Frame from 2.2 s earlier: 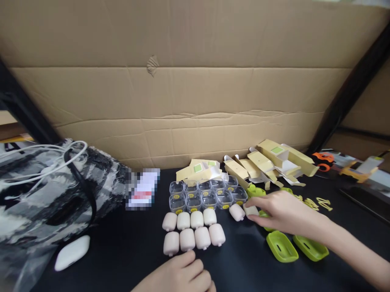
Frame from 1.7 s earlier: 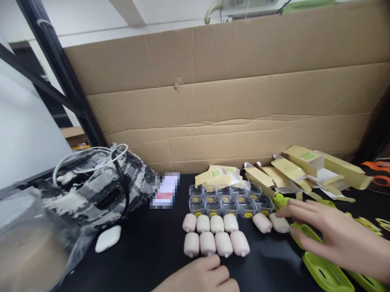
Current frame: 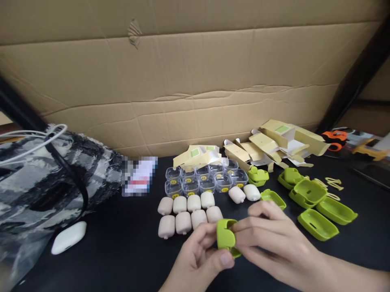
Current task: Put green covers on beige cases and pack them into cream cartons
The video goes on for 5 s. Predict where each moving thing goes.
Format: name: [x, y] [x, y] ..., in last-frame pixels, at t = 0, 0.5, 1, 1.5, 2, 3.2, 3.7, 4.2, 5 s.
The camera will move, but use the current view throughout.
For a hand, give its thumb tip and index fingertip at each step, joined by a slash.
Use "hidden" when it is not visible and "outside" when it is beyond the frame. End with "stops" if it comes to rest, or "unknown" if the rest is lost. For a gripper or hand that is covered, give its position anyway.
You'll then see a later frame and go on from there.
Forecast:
green cover: [227, 238] [227, 240] [234, 246] [233, 245] [236, 263] [250, 281] [237, 265] [232, 278] [217, 260]
yellow loop strap: hidden hidden hidden hidden [240, 259] [232, 284] [234, 276] [229, 281] hidden
beige rounded case: [236, 195] [236, 195] [236, 195] [236, 195] [236, 195] [236, 195] [236, 195] [236, 193] [227, 254]
left hand: [233, 252]/[231, 229] [236, 251]/[232, 235] [229, 248]/[225, 257] [232, 258]/[231, 257] [241, 269]/[222, 269] [222, 284]/[227, 284] [217, 255]/[241, 251] [243, 286]/[243, 275] [215, 244]/[233, 241]
right hand: [240, 241]/[234, 247] [236, 238]/[237, 250] [236, 239]/[236, 250] [234, 241]/[234, 251] [241, 283]/[225, 234] outside/[237, 274] [255, 269]/[218, 270] [232, 194]/[245, 189] [236, 268]/[220, 239]

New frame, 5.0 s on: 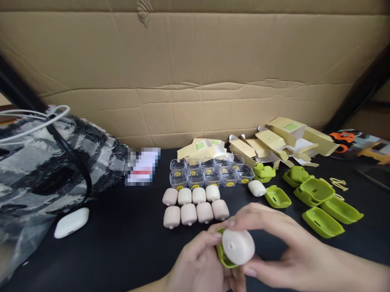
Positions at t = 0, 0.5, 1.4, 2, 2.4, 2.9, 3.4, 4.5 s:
green cover: [224, 251] [222, 248] [224, 255] [221, 253] [230, 252] [236, 256] [184, 171] [164, 180]
yellow loop strap: hidden hidden hidden hidden hidden hidden [192, 161] [173, 169]
beige rounded case: [238, 246] [233, 247] [237, 258] [235, 255] [232, 252] [233, 257] hidden hidden
left hand: [222, 236]/[240, 234] [219, 236]/[238, 250] [225, 238]/[232, 243] [225, 239]/[231, 238] [220, 239]/[234, 248] [252, 277]/[245, 229] [179, 185]/[175, 174] [179, 187]/[175, 173]
right hand: [245, 259]/[233, 231] [238, 251]/[223, 240] [230, 262]/[219, 249] [232, 260]/[221, 252] [235, 290]/[215, 238] outside/[233, 239] [186, 180]/[184, 160] [186, 178]/[174, 173]

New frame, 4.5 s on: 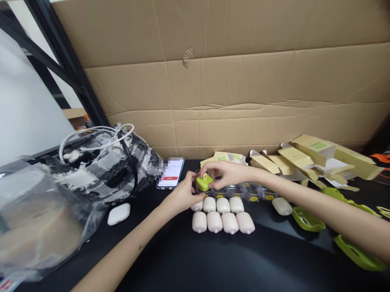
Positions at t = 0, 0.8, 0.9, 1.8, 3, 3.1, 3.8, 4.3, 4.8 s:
green cover: [204, 182] [203, 184] [202, 186] [213, 183] stops
clear plastic shell with yellow sticker: [200, 190] [199, 190] [199, 190] hidden [211, 189] stops
cream carton with green label: [217, 160] [217, 160] [217, 160] [231, 146] [237, 191] [236, 190] [243, 201] [243, 200] [247, 206]
left hand: [205, 194]/[201, 180] [205, 192]/[196, 170] [205, 193]/[197, 170] [219, 201]/[213, 175] [237, 217]/[234, 184] [238, 219]/[234, 187] [251, 244]/[246, 200] [249, 240]/[248, 200] [249, 243]/[254, 208]
right hand: [212, 186]/[202, 180] [203, 190]/[201, 183] [200, 190]/[201, 186] [239, 164]/[245, 149] [266, 257]/[265, 203] [267, 254]/[264, 213] [270, 234]/[273, 225] [272, 235]/[269, 233] [275, 234]/[266, 234]

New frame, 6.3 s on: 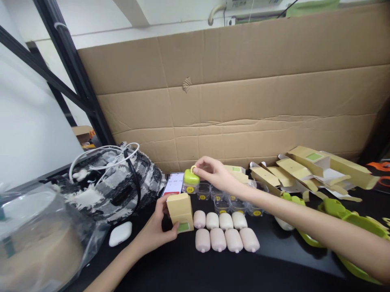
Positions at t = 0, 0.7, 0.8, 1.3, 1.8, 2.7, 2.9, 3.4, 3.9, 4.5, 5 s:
green cover: [191, 178] [181, 185] [182, 185] [184, 185] [180, 195] [184, 198] [184, 205] hidden hidden hidden hidden
yellow loop strap: [194, 170] [183, 178] [183, 178] [185, 180] [182, 188] [185, 194] hidden hidden hidden hidden hidden
clear plastic shell with yellow sticker: [190, 188] [181, 192] [181, 192] [183, 192] [175, 205] [185, 208] hidden hidden hidden hidden hidden
cream carton with green label: [180, 213] [181, 213] [181, 213] [181, 214] [182, 221] [181, 219] [181, 217] [183, 210] [184, 212] [180, 182] [195, 174]
left hand: [178, 222]/[174, 198] [176, 222]/[177, 199] [175, 223]/[177, 199] [175, 222]/[174, 201] [175, 219]/[173, 200] [172, 220]/[178, 214] [173, 219]/[176, 209] [174, 213]/[176, 200] [174, 211]/[176, 196] [180, 184]/[176, 174] unknown
right hand: [192, 169]/[195, 171] [179, 185]/[185, 180] [179, 186]/[185, 180] [181, 194]/[186, 184] [177, 208]/[177, 192] [183, 213]/[183, 197] [184, 210]/[184, 209] [183, 208]/[177, 190] [182, 196]/[181, 198] [218, 172]/[213, 163] [279, 183]/[269, 182]

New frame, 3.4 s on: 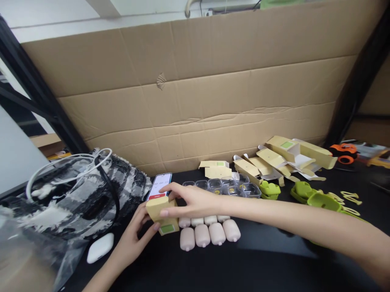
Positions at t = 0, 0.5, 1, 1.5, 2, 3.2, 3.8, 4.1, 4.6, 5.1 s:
cream carton with green label: [163, 215] [166, 217] [159, 186] [177, 176] [189, 168] stops
green cover: [285, 219] [285, 219] [285, 219] [285, 219] [285, 219] [265, 276] [260, 282] [227, 230] [222, 211] [220, 209]
yellow loop strap: hidden hidden hidden hidden hidden hidden hidden hidden [266, 170] [217, 205]
left hand: [156, 219]/[159, 205] [157, 217]/[159, 201] [160, 188]/[156, 178] unknown
right hand: [161, 214]/[156, 195] [164, 200]/[163, 202] [197, 172]/[193, 163] [252, 176]/[245, 175] [275, 201]/[265, 205] [319, 178]/[326, 182] [328, 174]/[327, 174] unknown

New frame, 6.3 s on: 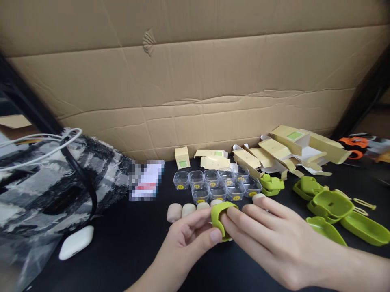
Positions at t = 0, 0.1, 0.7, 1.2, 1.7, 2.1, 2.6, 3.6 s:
green cover: [223, 220] [223, 221] [225, 221] [224, 218] [215, 218] [220, 218] [226, 233] [209, 205]
yellow loop strap: hidden hidden hidden hidden [215, 219] [219, 219] [225, 228] [208, 204]
left hand: [227, 229]/[228, 202] [227, 228]/[228, 201] [229, 234]/[230, 208] [225, 233]/[229, 203] [219, 223]/[218, 205] [213, 218]/[221, 203] [207, 233]/[231, 221] [201, 204]/[211, 199]
right hand: [247, 236]/[228, 230] [248, 233]/[228, 227] [251, 243]/[232, 238] [246, 232]/[227, 225] [234, 210]/[220, 200] [229, 209]/[223, 213] [230, 224]/[237, 230] [228, 248]/[230, 232]

